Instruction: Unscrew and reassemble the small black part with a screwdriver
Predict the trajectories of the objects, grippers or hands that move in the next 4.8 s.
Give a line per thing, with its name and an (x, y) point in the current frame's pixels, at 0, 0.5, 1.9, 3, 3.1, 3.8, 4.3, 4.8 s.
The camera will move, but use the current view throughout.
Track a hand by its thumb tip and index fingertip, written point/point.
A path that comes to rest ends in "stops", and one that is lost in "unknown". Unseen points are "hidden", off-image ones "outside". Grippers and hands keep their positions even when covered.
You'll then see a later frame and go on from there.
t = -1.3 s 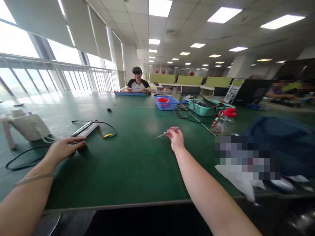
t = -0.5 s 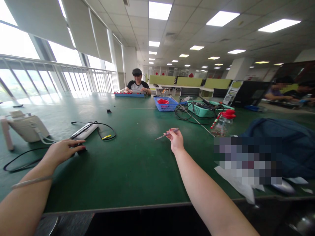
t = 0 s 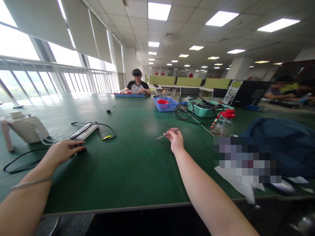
silver screwdriver: (166, 134) (167, 134) (166, 135) (166, 135) (165, 134) (162, 133) (152, 137) (146, 142)
black plastic housing: (81, 150) (82, 149) (85, 152) (85, 151) (89, 148) (150, 144) (148, 143) (145, 144)
left hand: (83, 146)/(83, 143) (78, 146)/(83, 141) (71, 155)/(74, 145) (87, 151)/(90, 147) (92, 149)/(94, 144) (151, 146)/(153, 139) (151, 146)/(151, 143) (149, 145)/(149, 146)
right hand: (169, 129)/(172, 130) (169, 129)/(171, 130) (169, 129)/(171, 130) (168, 130)/(170, 130) (167, 129)/(170, 130) (163, 129)/(166, 126) (150, 139)/(149, 137) (145, 145)/(143, 145)

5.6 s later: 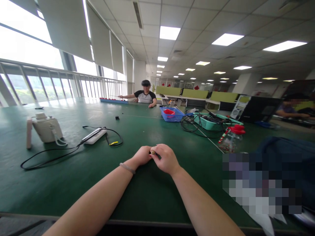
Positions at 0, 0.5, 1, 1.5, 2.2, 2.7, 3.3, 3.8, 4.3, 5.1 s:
silver screwdriver: (153, 153) (153, 154) (143, 165) (147, 158) (163, 146) (166, 146) (163, 148) (165, 147) (169, 146) (169, 148)
right hand: (152, 155)/(151, 155) (153, 154)/(151, 156) (145, 164)/(142, 165) (148, 158)/(145, 158) (161, 147)/(161, 146) (165, 144)/(167, 143) (161, 149)/(160, 149) (164, 146)/(164, 146) (171, 143)/(175, 139) (170, 144)/(173, 144)

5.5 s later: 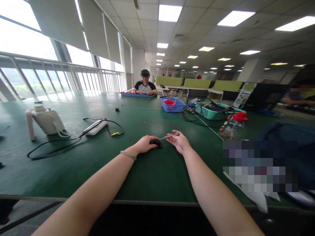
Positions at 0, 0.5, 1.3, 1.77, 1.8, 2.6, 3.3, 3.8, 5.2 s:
silver screwdriver: (169, 136) (169, 137) (167, 134) (165, 134) (166, 134) (166, 134) (162, 135) (162, 133) (177, 132)
left hand: (157, 147)/(160, 140) (157, 145)/(159, 140) (156, 146)/(158, 139) (155, 147)/(159, 139) (155, 146)/(158, 139) (155, 146)/(158, 138) (156, 146)/(157, 140) (156, 146)/(157, 139) (164, 149)/(161, 140)
right hand: (172, 135)/(174, 131) (172, 136)/(174, 133) (168, 131)/(168, 126) (165, 133)/(162, 129) (167, 132)/(164, 129) (167, 131)/(165, 125) (157, 136)/(158, 136) (160, 133)/(160, 131) (178, 127)/(179, 129)

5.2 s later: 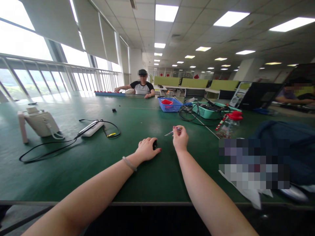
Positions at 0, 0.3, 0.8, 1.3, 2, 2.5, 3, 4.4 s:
silver screwdriver: (173, 132) (174, 132) (174, 134) (173, 135) (174, 136) (173, 136) (174, 135) (165, 139)
black plastic housing: (155, 144) (154, 153) (92, 146) (88, 146) (88, 146) (88, 146) (88, 146) (113, 141)
small black insert with metal contacts: (154, 149) (154, 149) (154, 149) (154, 149) hidden hidden (85, 138) hidden
left hand: (161, 149)/(158, 140) (155, 157)/(157, 154) (96, 149)/(96, 143) (79, 144)/(82, 138) (82, 144)/(91, 139) (84, 144)/(89, 137) (82, 142)/(88, 134) (115, 144)/(117, 137)
right hand: (174, 127)/(175, 129) (175, 127)/(175, 129) (176, 128)/(176, 130) (176, 128)/(176, 130) (178, 129)/(177, 129) (177, 128)/(177, 128) (177, 128)/(176, 129) (167, 128)/(165, 131)

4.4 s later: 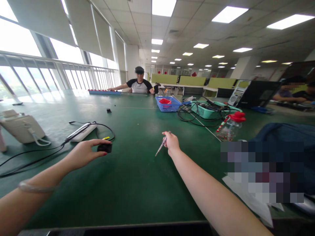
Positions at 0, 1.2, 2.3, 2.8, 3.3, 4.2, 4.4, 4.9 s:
silver screwdriver: (163, 144) (161, 142) (160, 149) (165, 143) (162, 148) (161, 152) (162, 150) (166, 142)
black plastic housing: (105, 148) (152, 146) stops
left hand: (106, 152)/(110, 142) (154, 149)/(156, 143) (152, 147)/(153, 141) stops
right hand: (165, 131)/(163, 134) (158, 142)/(157, 141) (154, 145)/(154, 149) (161, 139)/(160, 146) (158, 145)/(158, 150) (156, 148)/(157, 153) (157, 147)/(158, 152) (162, 137)/(161, 144)

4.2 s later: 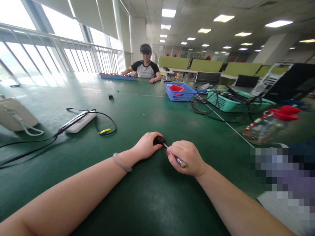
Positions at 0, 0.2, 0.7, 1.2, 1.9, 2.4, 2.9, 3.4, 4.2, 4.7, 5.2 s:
silver screwdriver: (176, 157) (177, 155) (183, 144) (180, 136) (180, 139) (190, 139) (182, 141) (186, 140) (177, 140) (195, 140) (189, 142)
black plastic housing: (160, 141) (160, 141) (160, 141) (160, 141) (162, 147) (161, 144) (160, 144) (160, 143) (162, 142) (161, 144) (164, 150)
small black insert with metal contacts: hidden hidden hidden hidden (169, 151) (174, 154) stops
left hand: (161, 145)/(163, 139) (161, 146)/(164, 139) (162, 145)/(164, 138) (162, 146)/(164, 139) (167, 155)/(169, 145) (163, 149)/(166, 139) (163, 150)/(166, 140) (163, 151)/(165, 138) (165, 147)/(168, 139) (156, 138)/(161, 135) (171, 154)/(173, 144)
right hand: (169, 152)/(170, 157) (170, 151)/(171, 157) (178, 137)/(176, 146) (180, 131)/(177, 134) (182, 129)/(181, 136) (186, 133)/(184, 143) (176, 137)/(176, 145) (181, 136)/(178, 142) (171, 139)/(171, 144) (197, 125)/(197, 138) (189, 125)/(188, 139)

